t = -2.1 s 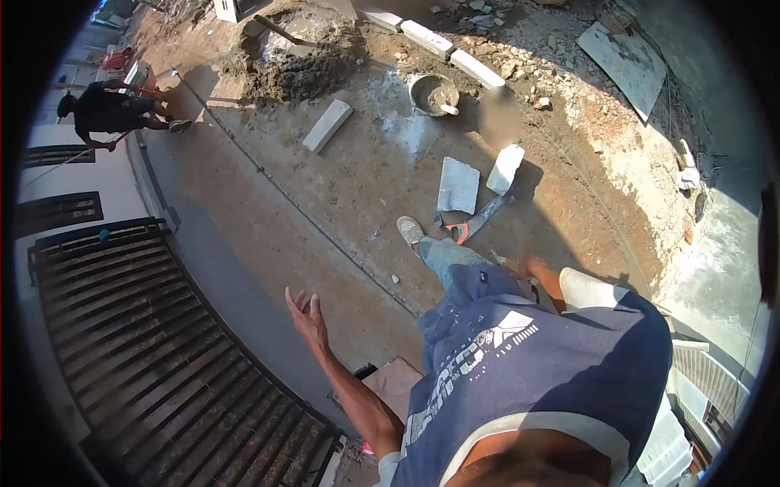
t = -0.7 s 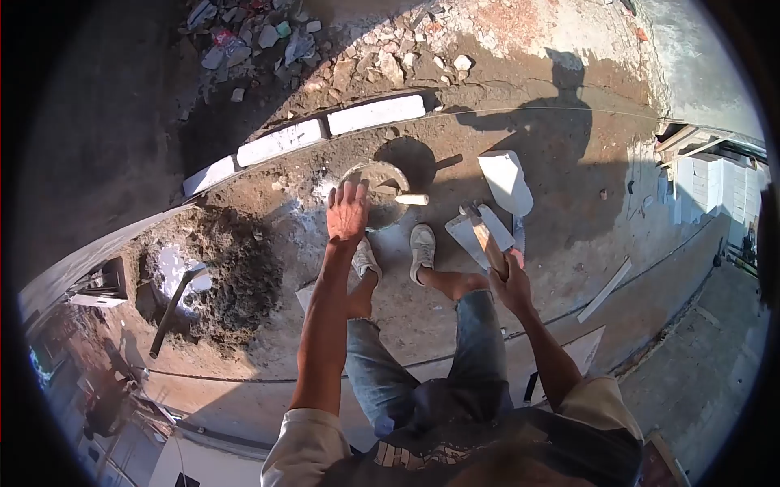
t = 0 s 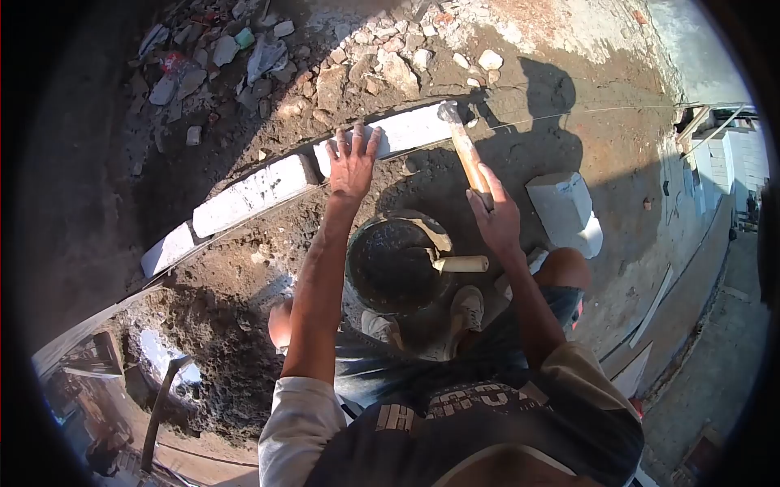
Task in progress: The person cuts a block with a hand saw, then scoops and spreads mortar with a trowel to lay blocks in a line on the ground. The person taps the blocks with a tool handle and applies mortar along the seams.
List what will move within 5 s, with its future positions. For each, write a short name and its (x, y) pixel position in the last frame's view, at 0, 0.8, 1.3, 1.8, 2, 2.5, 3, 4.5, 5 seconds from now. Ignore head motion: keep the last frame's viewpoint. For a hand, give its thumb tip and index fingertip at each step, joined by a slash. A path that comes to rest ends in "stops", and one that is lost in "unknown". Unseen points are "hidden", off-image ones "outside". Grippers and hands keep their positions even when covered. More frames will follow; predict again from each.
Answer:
hammer with wooden handle: (467, 152) (446, 149) (442, 151) (417, 149) (451, 157) (504, 213) (479, 221) stops
trowel with pale handle: (439, 262) (439, 262) (439, 262) (439, 262) (439, 262) (439, 262) (435, 254) (359, 132) (351, 184)
black mortar bucket: (397, 262) (397, 262) (397, 262) (397, 262) (397, 262) (397, 262) (396, 263) (376, 273) (376, 273)
left hand: (366, 159)/(376, 129) (365, 157)/(376, 124) (335, 167)/(348, 136) (332, 168)/(343, 144) (338, 174)/(348, 151) (338, 179)/(341, 141) (326, 273)/(334, 267) (259, 200)/(278, 199) (267, 222)/(303, 199)
right hand: (472, 193)/(485, 168) (451, 189)/(462, 161) (449, 190)/(456, 157) (428, 187)/(432, 155) (457, 197)/(469, 167) (504, 226)/(513, 203) (453, 263)/(453, 259) (391, 142)/(375, 125) (370, 181)/(363, 197)

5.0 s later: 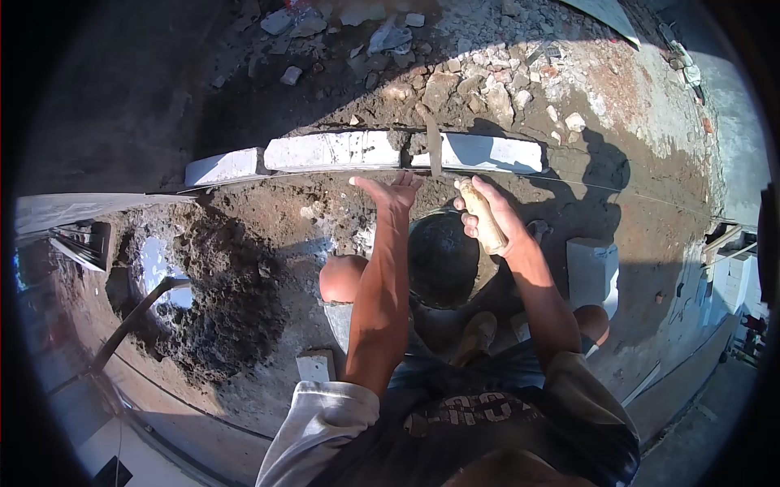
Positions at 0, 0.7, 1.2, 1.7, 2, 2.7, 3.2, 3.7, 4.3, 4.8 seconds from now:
trowel with pale handle: (453, 177) (419, 178) (423, 181) (447, 190) (430, 190) (405, 171) (427, 183) (435, 185) (459, 190) (474, 196)
left hand: (347, 179)/(382, 175) (355, 181)/(393, 163) (355, 178)/(387, 169) (355, 177)/(385, 174) (353, 178)/(381, 173) (359, 179)/(390, 175) (361, 179)/(390, 170) (362, 170)/(387, 166) (410, 235)/(403, 222) (409, 236)/(401, 231)
right hand: (478, 180)/(462, 191) (443, 180)/(430, 191) (445, 181)/(433, 194) (464, 198)/(454, 209) (448, 194)/(438, 205) (417, 164)/(406, 181) (448, 182)/(437, 195) (456, 189)/(447, 194) (473, 203)/(459, 189) (484, 214)/(482, 195)

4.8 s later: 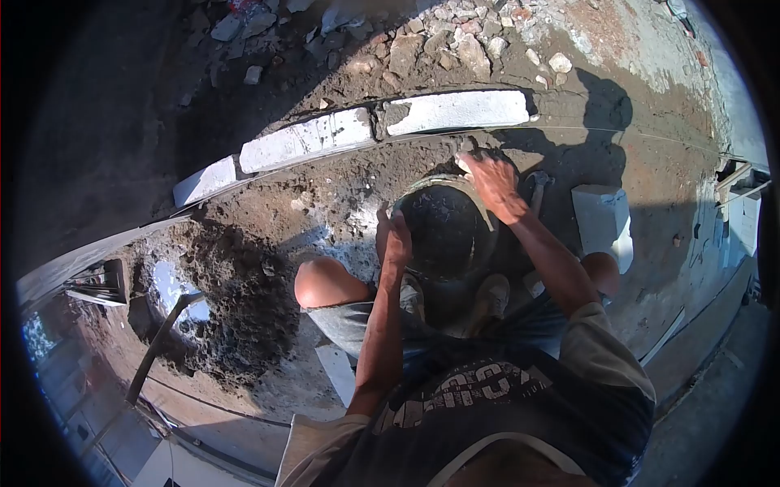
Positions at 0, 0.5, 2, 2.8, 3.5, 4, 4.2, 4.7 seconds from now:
trowel with pale handle: (457, 158) (489, 161) (496, 257) (611, 121) (566, 167) (597, 153) (606, 209) (513, 224)
black mortar bucket: (444, 226) (450, 226) (512, 228) (510, 219) (527, 213) (526, 214) (533, 214) (531, 234)
left hand: (396, 212)/(388, 208) (383, 205)/(392, 206) (448, 179)/(449, 200) (434, 180)/(435, 181) (443, 168)/(449, 183) (443, 171)/(445, 193) (447, 169)/(448, 192) (479, 181)/(467, 205)
right hand: (471, 175)/(465, 156) (512, 180)/(498, 162) (508, 279)/(505, 263) (616, 145)/(620, 122) (563, 186)/(573, 180) (592, 159)/(597, 165) (611, 232)/(614, 225) (526, 243)/(526, 227)

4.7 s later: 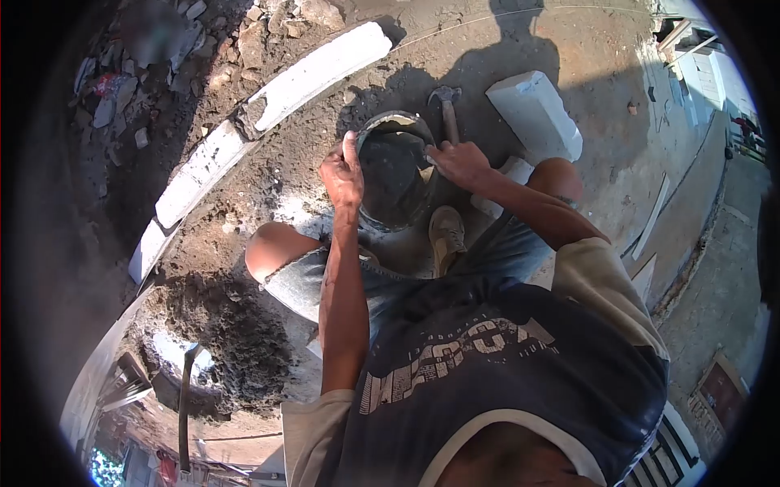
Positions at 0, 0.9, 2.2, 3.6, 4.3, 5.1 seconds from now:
trowel with pale handle: (420, 155) (447, 149) (432, 76) (411, 200) (476, 141) (503, 41)
black mortar bucket: (395, 170) (375, 167) (380, 170) (402, 163) (397, 158) (396, 163)
left hand: (348, 133)/(352, 161) (303, 157)/(321, 162) (310, 160)/(324, 175) (359, 126)/(352, 155) (330, 138)/(344, 147) (326, 158)/(343, 171)
right hand: (443, 168)/(436, 152) (458, 170)/(446, 168) (447, 81)/(422, 90) (422, 213)/(419, 201) (480, 163)/(470, 166) (500, 40)/(501, 42)

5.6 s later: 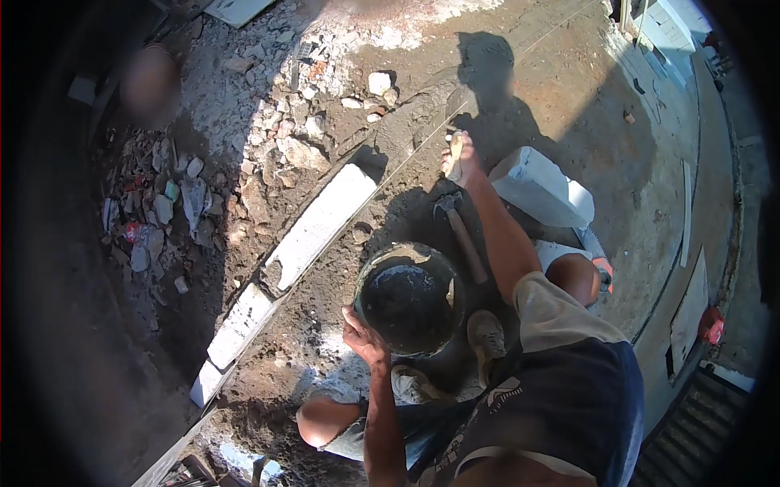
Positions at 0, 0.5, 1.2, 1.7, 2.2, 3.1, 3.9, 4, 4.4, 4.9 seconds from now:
trowel with pale handle: (453, 128) (481, 100) (480, 168) (454, 193) (417, 255) (445, 131) (379, 296) (367, 304) (374, 299) (405, 309)
black mortar bucket: (409, 300) (410, 297) (416, 292) (394, 316) (361, 340) (372, 337) (367, 334) stops
left hand: (347, 308)/(367, 318) (347, 305)/(367, 314) (360, 286)/(376, 296) (328, 328)/(345, 332) (305, 344)/(328, 352) (318, 341)/(337, 346) (318, 321)/(328, 342) (310, 316)/(323, 335) (315, 321)/(328, 341) (318, 322)/(333, 337)
right hand: (465, 130)/(446, 139) (487, 95)/(479, 109) (467, 187)/(484, 182) (448, 211)/(459, 200) (411, 274)/(418, 265) (433, 126)/(455, 126) (415, 320)/(398, 303) (400, 322)/(384, 310) (399, 318)/(385, 305) (421, 321)/(425, 309)

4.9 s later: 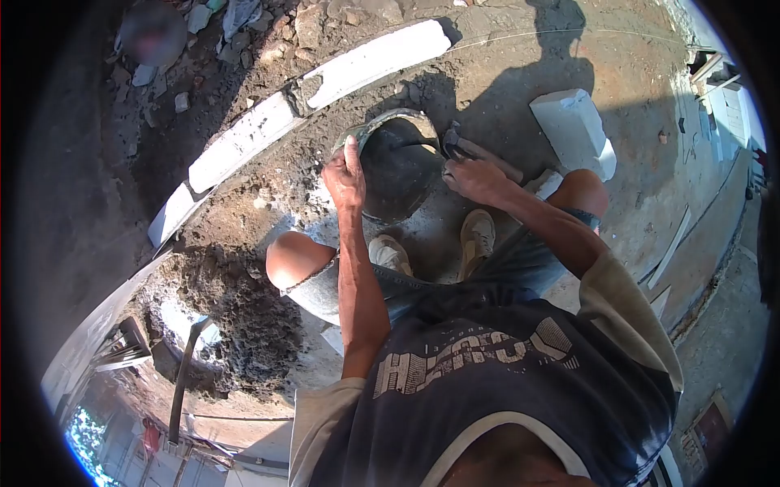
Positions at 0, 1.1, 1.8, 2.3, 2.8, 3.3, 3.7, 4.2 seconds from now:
trowel with pale handle: (436, 164) (528, 110) (568, 63) (531, 45) (575, 40) (532, 43) (542, 55) (533, 76)
black mortar bucket: (394, 166) (409, 143) (397, 146) (401, 146) (405, 143) stops
left hand: (351, 139)/(354, 164) (346, 121)/(359, 143) (330, 138)/(347, 149) (336, 135)/(351, 150) (344, 132)/(359, 149) (347, 124)/(360, 142) (361, 114)/(371, 138) (355, 113)/(367, 129)
right hand: (449, 181)/(454, 172) (528, 122)/(520, 120) (566, 58)/(558, 56) (538, 54)/(519, 47) (573, 40)/(570, 51) (530, 44)/(530, 59) (541, 59)/(536, 66) (536, 74)/(523, 78)

